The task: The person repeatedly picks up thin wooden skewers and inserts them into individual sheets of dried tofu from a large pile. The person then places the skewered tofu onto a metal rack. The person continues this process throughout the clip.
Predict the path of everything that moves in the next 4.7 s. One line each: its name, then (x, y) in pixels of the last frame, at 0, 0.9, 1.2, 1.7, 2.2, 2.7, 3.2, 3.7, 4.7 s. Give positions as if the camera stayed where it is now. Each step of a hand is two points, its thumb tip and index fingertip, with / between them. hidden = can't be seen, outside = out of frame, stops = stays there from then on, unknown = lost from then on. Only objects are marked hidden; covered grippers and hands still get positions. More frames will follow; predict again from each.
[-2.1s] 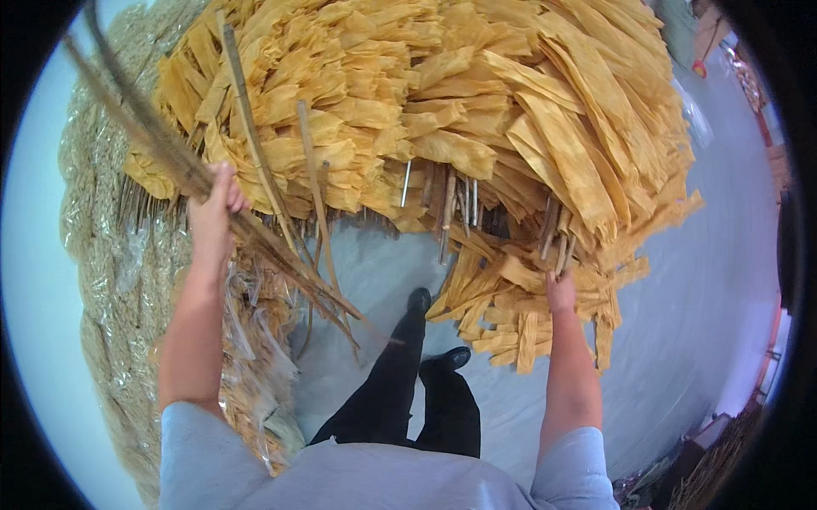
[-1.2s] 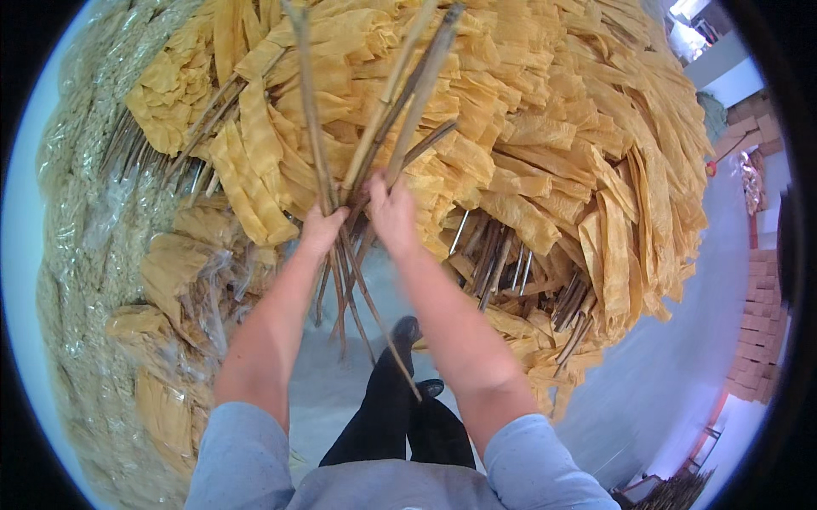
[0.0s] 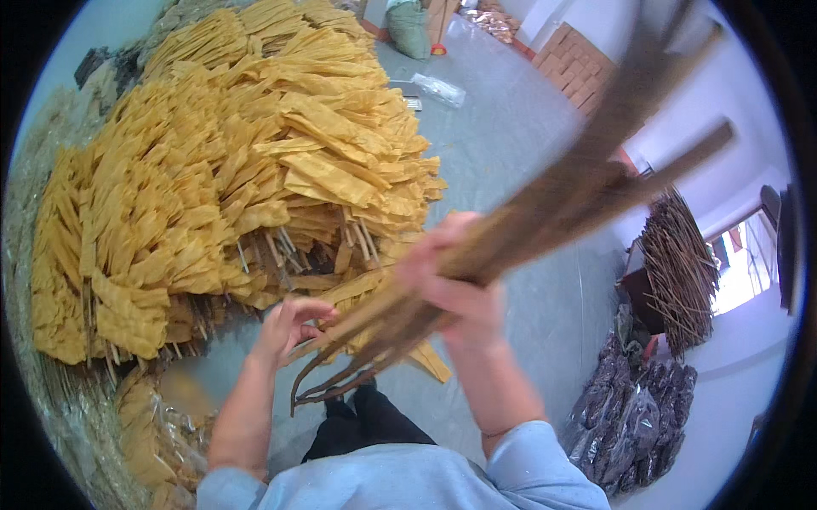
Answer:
bundle of bamboo sticks: (492, 249) (364, 349) (264, 252) (300, 210) (443, 434) (429, 475) (456, 474) (453, 462) (455, 453)
left hand: (323, 314)/(336, 307) (279, 433)/(317, 438) (221, 404)/(240, 404) (183, 315)/(210, 334) (304, 428)/(309, 410) (394, 465)/(402, 453) (437, 470)/(428, 457) (430, 439)/(422, 429) (340, 302)/(341, 297)
right hand: (420, 285)/(447, 235) (451, 183)/(441, 174) (319, 129)/(302, 130) (251, 232)/(261, 216) (479, 423)/(474, 417) (439, 483)/(435, 470) (448, 471)/(446, 474) (452, 466)/(447, 468) (408, 359)/(408, 354)

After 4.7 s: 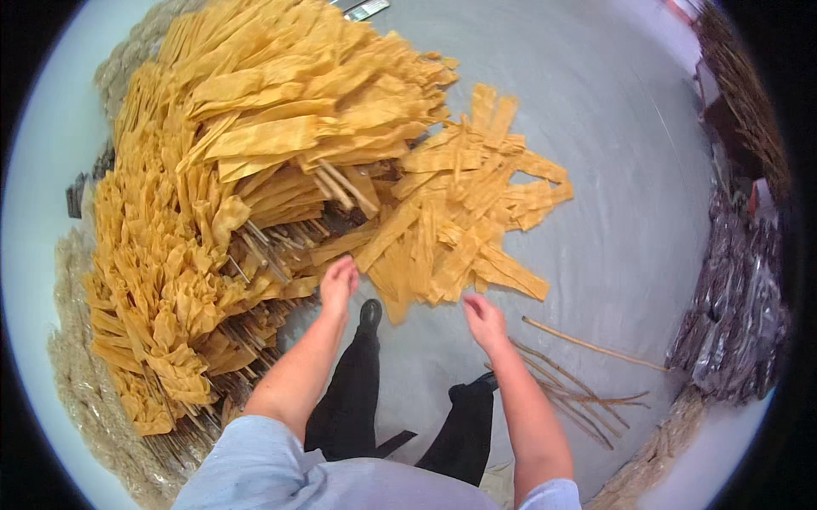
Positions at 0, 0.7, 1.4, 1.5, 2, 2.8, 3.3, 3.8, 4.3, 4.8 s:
thin brown bamboo stick: (350, 186) (352, 182) (440, 290) (424, 275) (488, 380) (536, 392) (593, 357) stops
thick pale bamboo stick: (334, 189) (334, 189) (334, 189) (334, 189) (334, 189) (334, 189) (334, 189) (335, 184) (371, 238) (390, 243)
bunch of dried tofu sheets: hidden (356, 128) (376, 140) (381, 141) (410, 196) (467, 246) (480, 240) hidden hidden hidden
left hand: (349, 268)/(351, 259) (337, 151)/(337, 158) (333, 155)/(328, 161) (341, 158)/(326, 167) (397, 229)/(393, 228) (435, 256)/(439, 262) (356, 224)/(359, 228) (341, 162)/(340, 168) (312, 139)/(314, 143) (318, 149)/(321, 153)
right hand: (467, 308)/(467, 298) (342, 197)/(357, 191) (535, 412)/(543, 416) (516, 383)/(523, 381) (525, 423)/(536, 430) (541, 380)/(538, 368) (494, 320)/(492, 314) (342, 194)/(348, 207) (448, 327)/(452, 337) (382, 246)/(399, 257)

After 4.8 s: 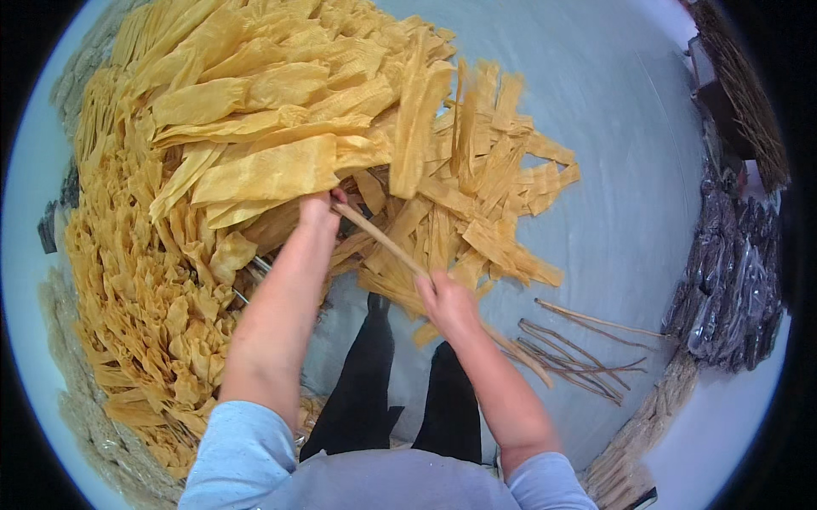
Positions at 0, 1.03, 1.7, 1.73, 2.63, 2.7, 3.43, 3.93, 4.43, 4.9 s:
thick pale bamboo stick: (437, 286) (531, 356) (572, 372) (570, 363) hidden hidden hidden hidden hidden hidden
long bamboo stick: hidden hidden (343, 201) (343, 201) (335, 208) (336, 214) (479, 338) (560, 367) hidden hidden
bunch of dried tofu sheets: (357, 150) (410, 178) (419, 179) (419, 179) (419, 179) (419, 179) hidden hidden hidden hidden
left hand: (323, 171)/(327, 176) (389, 184)/(394, 194) (489, 308)/(490, 313) (480, 303)/(481, 307) (333, 183)/(329, 190) (326, 182)/(325, 189) (427, 263)/(427, 274) (369, 223)/(372, 226) (329, 194)/(336, 210) (323, 181)/(324, 187)
right hand: (424, 284)/(440, 291) (571, 398)/(579, 400) (585, 379)/(588, 374) (577, 370)/(579, 365) (342, 227)/(350, 223) (342, 237)/(354, 234) (481, 353)/(484, 341) (591, 395)/(596, 391) (429, 269)/(426, 257) (358, 228)/(368, 224)

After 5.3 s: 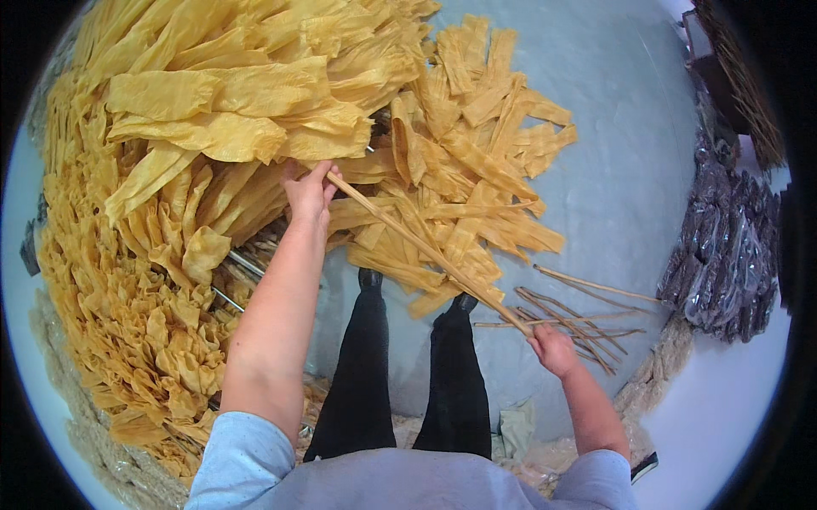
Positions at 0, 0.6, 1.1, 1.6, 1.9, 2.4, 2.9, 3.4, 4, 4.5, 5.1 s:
golden bamboo stick: (430, 252) (494, 296) (550, 322) (569, 322) hidden hidden hidden hidden hidden hidden hidden
pale bamboo stick: hidden hidden hidden (344, 183) (344, 183) (333, 178) (382, 220) (415, 255) (559, 343) (576, 337) hidden
slender bamboo stick: hidden hidden hidden hidden hidden hidden hidden hidden hidden (325, 183) (346, 191)
bunch of dried tofu sheets: (329, 131) (400, 154) (391, 137) (391, 137) hidden hidden hidden hidden hidden hidden hidden
left hand: (326, 161)/(308, 159) (391, 197)/(391, 196) (505, 266)/(507, 271) (385, 220)/(387, 223) (313, 171)/(309, 175) (329, 166)/(322, 166) (377, 214)/(381, 219) (509, 367)/(510, 356) (445, 241)/(446, 241) (357, 186)/(358, 195) (360, 201)/(357, 211)
right hand: (527, 338)/(532, 331) (537, 339)/(545, 339) (568, 342)/(567, 329) (584, 333)/(582, 317) (426, 216)/(419, 205) (333, 177)/(342, 182) (412, 256)/(412, 258) (413, 277)/(423, 272) (594, 393)/(596, 392) (521, 317)/(519, 308) (369, 184)/(364, 180)

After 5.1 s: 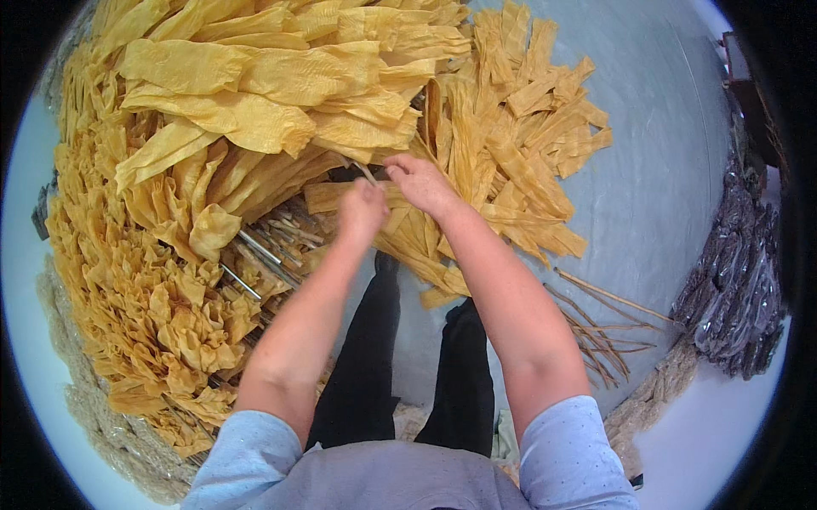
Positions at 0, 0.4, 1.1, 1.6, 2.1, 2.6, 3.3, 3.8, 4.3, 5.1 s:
slender bamboo stick: (366, 175) (413, 237) (492, 275) (565, 324) (587, 342) (575, 364) (601, 365) (647, 370) hidden hidden
long brown bamboo stick: hidden hidden hidden hidden hidden hidden hidden hidden (337, 158) (392, 197)
bunch of dried tofu sheets: (370, 127) (416, 162) (444, 144) (477, 174) (467, 166) (438, 146) (438, 146) (438, 146) hidden hidden
bunch of dried tofu sheets: hidden hidden hidden hidden hidden hidden hidden hidden (368, 104) (404, 155)
left hand: (381, 186)/(377, 197) (448, 269)/(448, 266) (413, 168)/(414, 166) (480, 194)/(479, 196) (487, 189)/(478, 183) (555, 304)/(583, 294) (512, 293)/(525, 288) (456, 215)/(444, 198) (344, 148)/(342, 165) (400, 197)/(403, 204)
right hand: (392, 170)/(388, 164) (401, 212)/(408, 224) (549, 366)/(551, 372) (536, 309)/(542, 289) (597, 403)/(601, 396) (604, 417)/(609, 416) (619, 411)/(625, 408) (636, 402)/(645, 389) unknown

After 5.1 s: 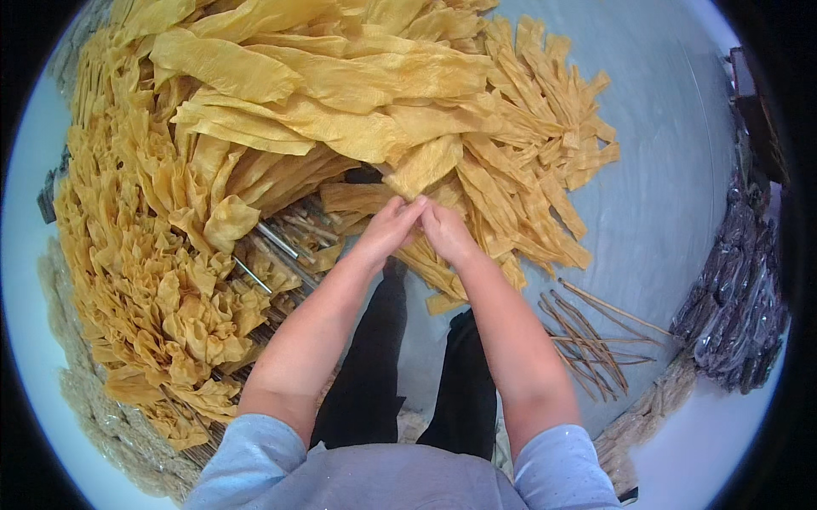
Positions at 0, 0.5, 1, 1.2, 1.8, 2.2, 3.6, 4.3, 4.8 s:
long brown bamboo stick: (411, 199) (507, 292) (551, 309) (550, 333) (570, 351) (571, 342) hidden hidden hidden
shiny metal rod: hidden hidden hidden hidden hidden (410, 119) (467, 259) (568, 339) (610, 335)
bunch of dried tofu sheets: (424, 159) (436, 129) (468, 112) (476, 125) (489, 136) (504, 162) hidden hidden hidden
left hand: (419, 199)/(420, 207) (399, 144)/(397, 156) (413, 145)/(418, 160) (409, 143)/(410, 156) (449, 158)/(439, 169) (477, 160)/(471, 173) (412, 196)/(417, 188) (512, 275)/(512, 276) (424, 163)/(425, 164)
right hand: (421, 202)/(419, 216) (570, 403)/(577, 406) (557, 328)/(567, 329) (562, 358)/(574, 363) (595, 402)/(603, 399) (594, 373)/(598, 363) (479, 279)/(485, 281) (564, 348)/(564, 338) (581, 349)/(583, 338)

